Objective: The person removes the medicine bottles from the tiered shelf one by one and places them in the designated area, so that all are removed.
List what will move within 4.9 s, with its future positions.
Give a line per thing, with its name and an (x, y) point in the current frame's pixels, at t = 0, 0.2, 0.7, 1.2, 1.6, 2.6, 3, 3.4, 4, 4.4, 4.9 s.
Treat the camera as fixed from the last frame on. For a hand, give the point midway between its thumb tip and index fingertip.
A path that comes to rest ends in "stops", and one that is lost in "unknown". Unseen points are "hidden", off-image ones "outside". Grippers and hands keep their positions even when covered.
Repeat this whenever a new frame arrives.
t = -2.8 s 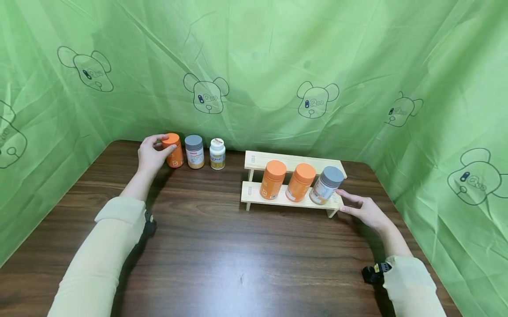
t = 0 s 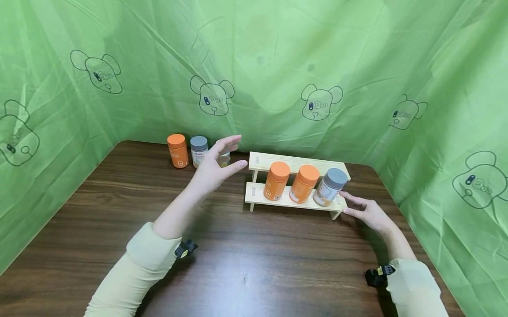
slim orange medicine bottle: (276, 180) (276, 180) (276, 180) (276, 180) (277, 180) (276, 181) (270, 180) (263, 177) (252, 174) (242, 171) (232, 169)
left hand: (241, 148) (248, 152) (264, 164) (275, 171) (278, 172) (277, 172) (273, 169) (265, 167) (252, 162) (242, 160) (231, 159)

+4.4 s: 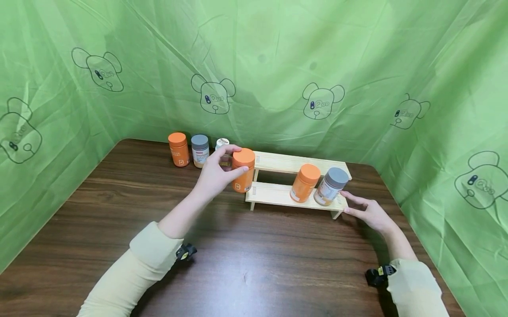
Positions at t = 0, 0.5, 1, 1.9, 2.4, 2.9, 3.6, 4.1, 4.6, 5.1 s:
slim orange medicine bottle: (243, 170) (232, 168) (227, 168) (222, 169) stops
left hand: (242, 159) (231, 158) (225, 158) (219, 161) (220, 161) (221, 155) (239, 150) (254, 152) (273, 159) (293, 169)

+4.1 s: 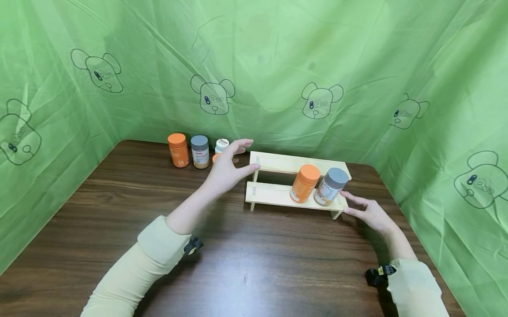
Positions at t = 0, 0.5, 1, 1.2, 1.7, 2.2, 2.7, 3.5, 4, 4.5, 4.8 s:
wide orange medicine bottle: (305, 184) (305, 184) (305, 184) (305, 184) (305, 184) (305, 183) (305, 183) (301, 177) (290, 170) (269, 165) (256, 164)
left hand: (254, 152) (273, 159) (293, 170) (300, 174) (307, 173) (311, 174) (310, 174) (306, 163) (293, 154) (271, 149) (258, 149)

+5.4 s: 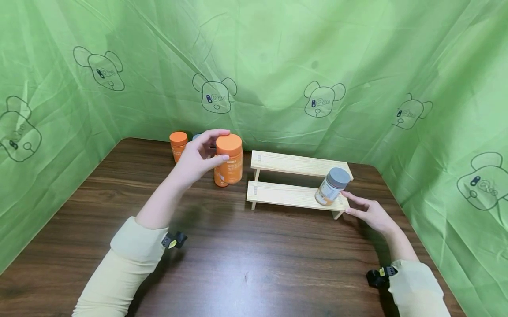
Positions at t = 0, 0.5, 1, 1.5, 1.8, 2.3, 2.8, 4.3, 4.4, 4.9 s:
wide orange medicine bottle: (229, 159) (210, 165) (199, 169) stops
left hand: (226, 144) (206, 151) (194, 159) (192, 160) (192, 159) (192, 159) (193, 158) (222, 142) (225, 140) (250, 137)

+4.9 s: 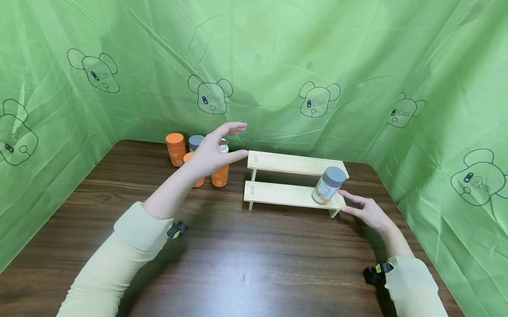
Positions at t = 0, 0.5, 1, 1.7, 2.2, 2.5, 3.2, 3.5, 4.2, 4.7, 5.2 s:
gray-capped medicine bottle: (328, 185) (328, 185) (328, 185) (328, 185) (328, 185) (328, 185) (329, 186) (329, 185) (326, 184) (319, 183) (308, 184)
left hand: (245, 137) (267, 137) (292, 140) (318, 152) (326, 161) (329, 168) (337, 174) (337, 174) (333, 171) (326, 170) (314, 169)

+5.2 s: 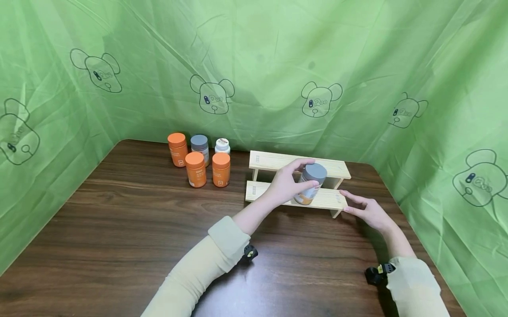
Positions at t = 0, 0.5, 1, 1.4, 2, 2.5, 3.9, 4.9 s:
gray-capped medicine bottle: (310, 184) (295, 183) (281, 181) (273, 179) (254, 172) (231, 164) (172, 162) (169, 167)
left hand: (316, 171) (302, 171) (286, 168) (276, 165) (253, 158) (228, 151) (165, 150) (163, 155)

